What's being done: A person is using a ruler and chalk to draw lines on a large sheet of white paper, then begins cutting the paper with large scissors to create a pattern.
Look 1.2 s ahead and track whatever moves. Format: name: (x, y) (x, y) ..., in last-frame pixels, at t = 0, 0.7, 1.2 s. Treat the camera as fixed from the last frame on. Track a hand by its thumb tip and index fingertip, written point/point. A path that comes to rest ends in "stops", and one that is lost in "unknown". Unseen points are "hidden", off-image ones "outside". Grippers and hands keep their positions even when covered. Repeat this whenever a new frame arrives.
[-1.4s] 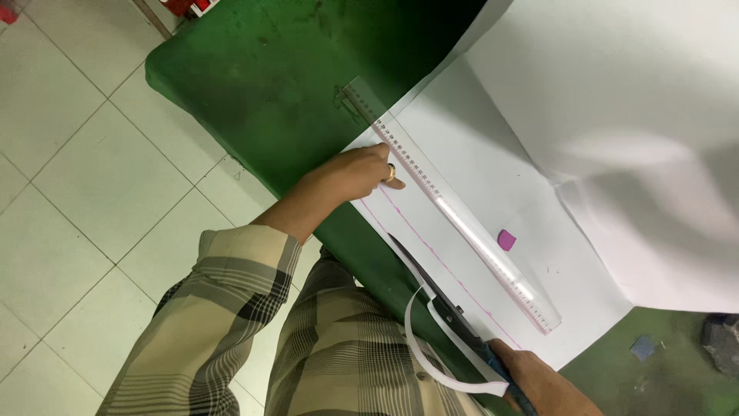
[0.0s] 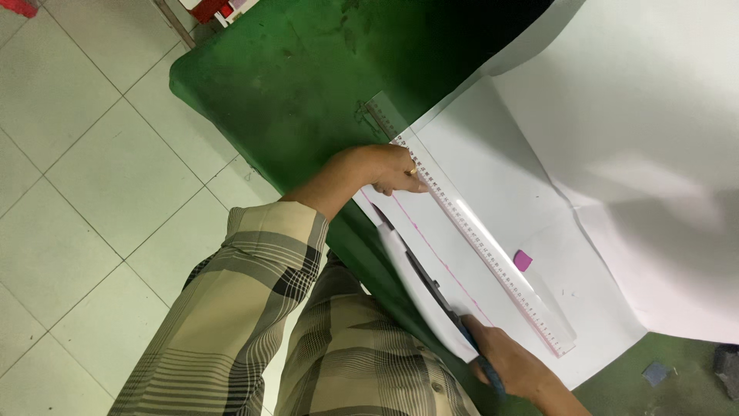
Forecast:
large scissors with dark blue handles: (436, 291) (425, 275) (421, 264)
left hand: (426, 192)/(403, 193) (433, 183)/(401, 189) (436, 177)/(415, 190)
right hand: (471, 361)/(462, 345) (466, 345)/(455, 331) (458, 335)/(442, 315)

